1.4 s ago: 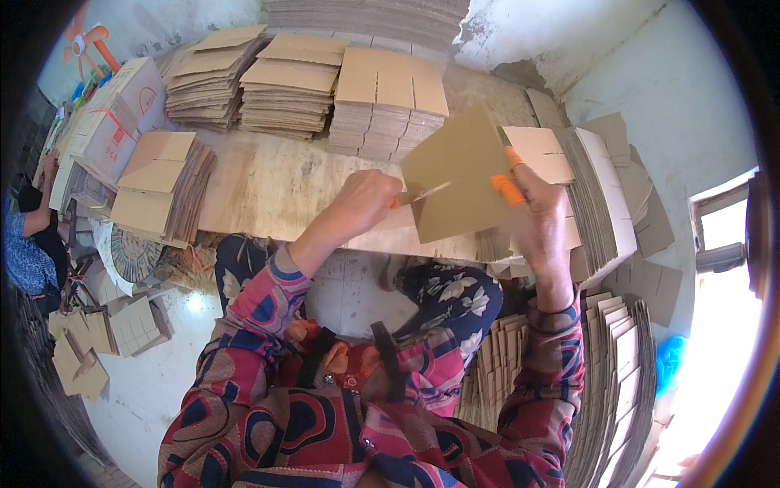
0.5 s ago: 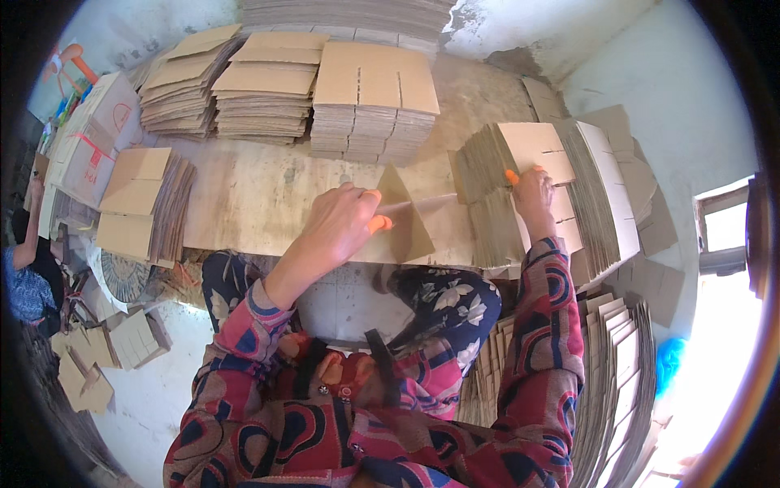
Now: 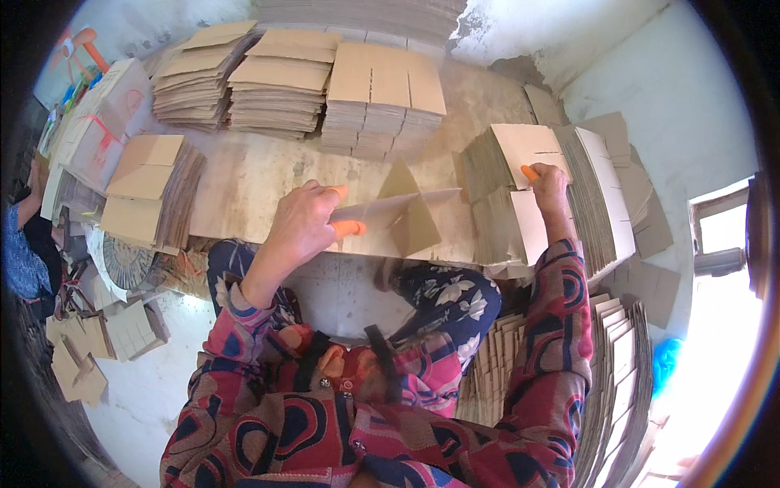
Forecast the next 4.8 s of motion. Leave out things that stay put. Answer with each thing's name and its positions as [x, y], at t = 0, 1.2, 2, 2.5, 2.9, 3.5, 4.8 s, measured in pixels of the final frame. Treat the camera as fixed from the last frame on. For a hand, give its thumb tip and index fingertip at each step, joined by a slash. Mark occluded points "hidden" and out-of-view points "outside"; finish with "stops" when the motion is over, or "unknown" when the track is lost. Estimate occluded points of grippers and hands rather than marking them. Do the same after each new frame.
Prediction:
two-slot cardboard sheet: [392, 216] [391, 223] [365, 217] [367, 219] [365, 218] [382, 215] [270, 191]
one-slot cardboard sheet: [408, 213] [409, 213] [415, 250] [394, 251] [413, 250] [412, 202] [338, 168]
one-slot cardboard sheet: [531, 152] [534, 104] [408, 178] [408, 190] [377, 201] [364, 227] [219, 201]
left hand: [358, 230]/[344, 194] [351, 228]/[341, 206] [351, 220]/[349, 214] [350, 217]/[344, 215] [356, 219]/[346, 218] [356, 226]/[354, 214] [278, 254]/[283, 224]
right hand: [531, 169]/[532, 174] [588, 149]/[589, 125] [511, 196]/[507, 155] [518, 202]/[507, 154] [469, 204]/[463, 161] [405, 215]/[440, 171] [391, 261]/[392, 244]

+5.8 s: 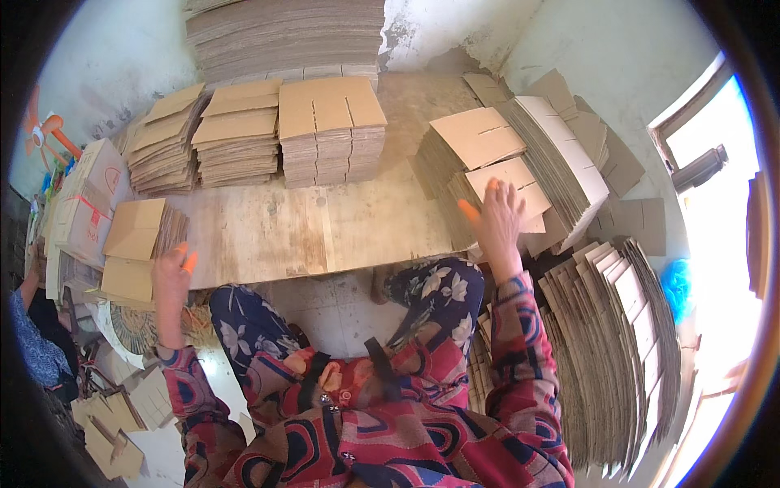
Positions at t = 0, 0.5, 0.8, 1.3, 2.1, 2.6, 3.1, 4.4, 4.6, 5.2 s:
one-slot cardboard sheet: [478, 137] [482, 129] [500, 103] [460, 141] [490, 142] [418, 161] [408, 157] [369, 176] [366, 176] [371, 172]
two-slot cardboard sheet: [330, 105] [330, 105] [330, 105] [326, 114] [377, 209] [366, 210] [363, 204] stops
left hand: [192, 259]/[184, 249] [265, 208]/[258, 197] [315, 147]/[307, 127] [325, 140]/[321, 137] [335, 222]/[334, 217] [344, 216]/[339, 216] [341, 214]/[336, 212] [345, 208]/[343, 204] stops
right hand: [465, 201]/[495, 179] [474, 156]/[483, 146] [531, 137]/[532, 134] [508, 188]/[500, 192] [537, 193]/[551, 167] [477, 181]/[479, 145] [473, 174]/[468, 136] [407, 177]/[400, 156] [408, 180]/[398, 159] [412, 179]/[399, 151]

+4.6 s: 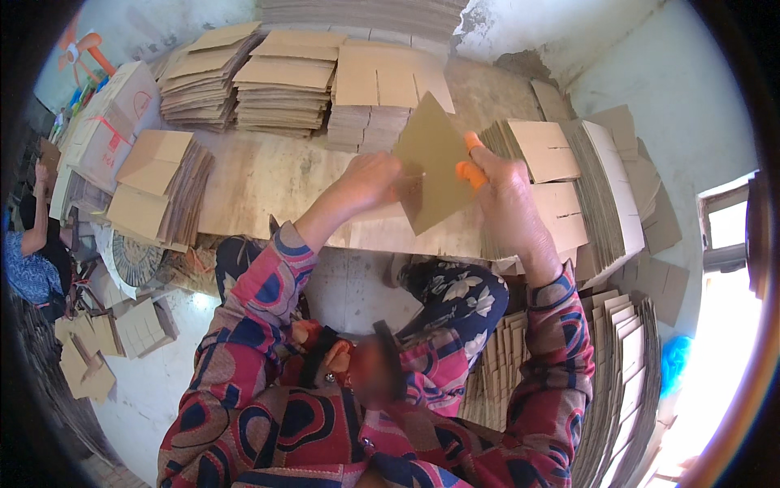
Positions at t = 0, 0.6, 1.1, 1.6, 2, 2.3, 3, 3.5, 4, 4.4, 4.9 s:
one-slot cardboard sheet: [430, 165] [437, 163] [426, 201] [429, 202] [426, 206] [430, 205] [432, 233] [428, 239] [436, 185] [424, 188] [422, 236]
two-slot cardboard sheet: [408, 185] [413, 183] [422, 194] [417, 197] [405, 204] [402, 204] [373, 199] [374, 200] [395, 203] [392, 206] [391, 221]
one-slot cardboard sheet: [545, 149] [545, 149] [545, 149] [545, 149] [550, 144] [565, 133] [318, 238] [303, 233] [352, 229] [363, 234] [363, 216]
left hand: [390, 187]/[391, 180] [389, 187]/[386, 182] [401, 197]/[391, 185] [365, 208]/[352, 178] [356, 210]/[340, 181] [356, 211]/[339, 177] [347, 201]/[356, 200] [345, 203]/[359, 196] [360, 208]/[371, 204] [364, 211]/[369, 203] [367, 205]/[367, 179]
right hand: [472, 181]/[467, 155] [476, 181]/[471, 147] [460, 188]/[483, 162] [516, 167]/[528, 170] [536, 168]/[542, 168] [559, 158]/[570, 160] [481, 178]/[495, 103] [476, 178]/[484, 104] [419, 229]/[415, 173] [406, 214]/[449, 156] [435, 220]/[427, 202]

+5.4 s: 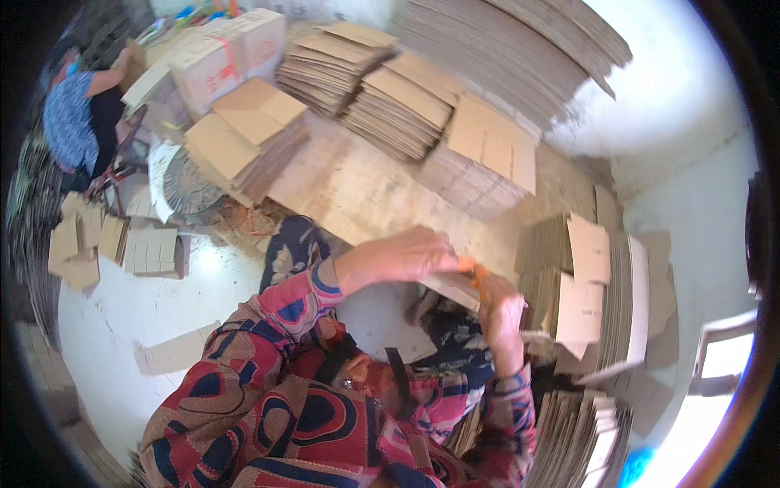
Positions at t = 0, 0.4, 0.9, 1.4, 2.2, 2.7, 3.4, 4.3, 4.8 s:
one-slot cardboard sheet: [469, 293] [397, 119] hidden hidden hidden hidden hidden hidden hidden
two-slot cardboard sheet: [451, 283] [346, 127] [244, 125] stops
one-slot cardboard sheet: [377, 195] [305, 134] hidden hidden hidden hidden hidden hidden hidden
one-slot cardboard sheet: [590, 249] [590, 249] [590, 249] [592, 249] [627, 226] [561, 258] [570, 275] [556, 295] [542, 263]
two-slot cardboard sheet: [494, 142] [494, 142] [494, 142] [494, 142] [494, 142] [489, 142] [510, 145] [465, 255] [471, 241]
left hand: [439, 266]/[472, 262] [307, 210]/[325, 183] [264, 155]/[257, 149] [347, 269]/[343, 266] [430, 220]/[436, 194] [481, 171]/[477, 162] [505, 154]/[511, 147] [445, 248]/[445, 244] [447, 240]/[448, 239]
right hand: [485, 286]/[480, 268] [458, 323]/[476, 312] [465, 332]/[470, 323] [567, 262]/[586, 266] [623, 275]/[638, 264] [555, 321]/[568, 317] [556, 339]/[574, 335] [582, 334]/[600, 317] [578, 287]/[582, 273]

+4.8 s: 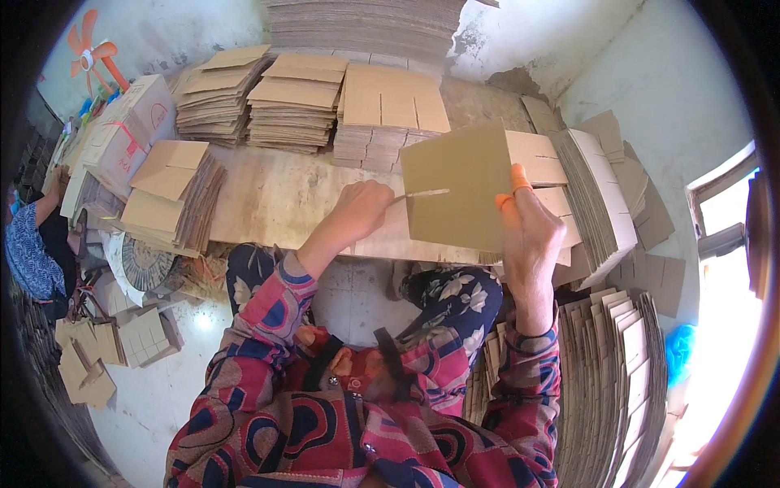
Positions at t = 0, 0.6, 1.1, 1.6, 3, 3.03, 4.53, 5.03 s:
one-slot cardboard sheet: [458, 189] [428, 188] [419, 184] [412, 190] [405, 226] [404, 225] [400, 207] [397, 233]
two-slot cardboard sheet: [400, 199] [403, 204] [400, 203] [394, 211] [373, 229] [371, 228] [379, 218] [367, 224]
one-slot cardboard sheet: [536, 156] [536, 156] [536, 156] [536, 156] [507, 174] [490, 172] [375, 226] [355, 219]
left hand: [376, 208]/[377, 206] [385, 214]/[388, 206] [384, 211]/[388, 202] [377, 211]/[376, 203] [336, 229]/[323, 209] [339, 228]/[325, 212] [357, 226]/[356, 220] [346, 211]/[339, 181]
right hand: [512, 198]/[510, 182] [447, 200]/[452, 165] [437, 200]/[438, 146] [436, 205]/[426, 151] [550, 198]/[571, 158] [544, 192]/[566, 148] [394, 231]/[435, 184] [417, 228]/[414, 208]

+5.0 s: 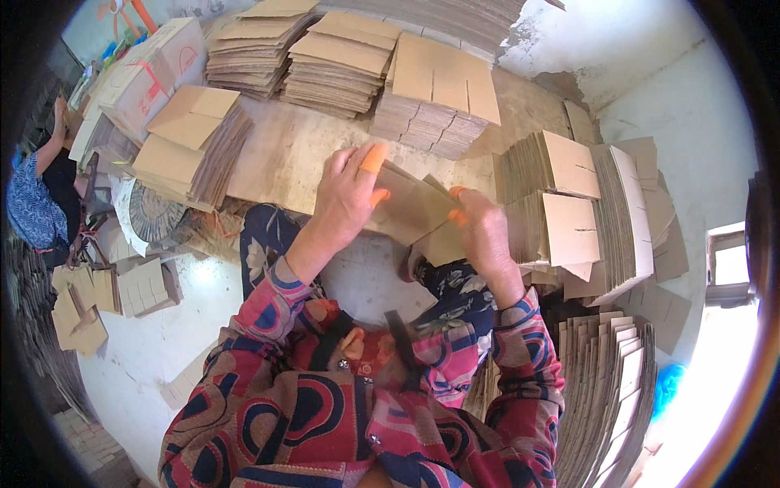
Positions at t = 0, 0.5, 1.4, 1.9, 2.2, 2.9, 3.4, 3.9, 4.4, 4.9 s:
two-slot cardboard sheet: [412, 205] [414, 217] [180, 131] stops
one-slot cardboard sheet: [392, 195] [395, 216] hidden hidden hidden hidden hidden hidden hidden hidden
one-slot cardboard sheet: [572, 228] [572, 228] [572, 228] [572, 228] [568, 229] [568, 171] [537, 185] [570, 211] [562, 215] [539, 207]
two-slot cardboard sheet: [445, 78] [445, 78] [445, 78] [445, 78] [445, 78] [445, 78] [445, 77] [432, 105] [424, 112] [423, 148]
two-slot cardboard sheet: hidden hidden hidden hidden hidden hidden hidden [507, 123] [478, 145] [434, 94]
left hand: [387, 186]/[387, 153] [387, 209]/[418, 189] [197, 160]/[196, 153] [350, 251]/[342, 247] [349, 248]/[340, 244] [436, 105]/[440, 77] [436, 94]/[425, 94] [439, 129]/[451, 114] [427, 146]/[441, 120] [440, 188]/[455, 165]
right hand: [456, 216]/[457, 195] [459, 216]/[446, 199] [461, 289]/[466, 279] [546, 243]/[575, 244] [541, 254]/[541, 250] [567, 238]/[575, 237] [538, 246]/[547, 241] [556, 281]/[568, 273] [561, 295]/[585, 276] [532, 286]/[564, 264]

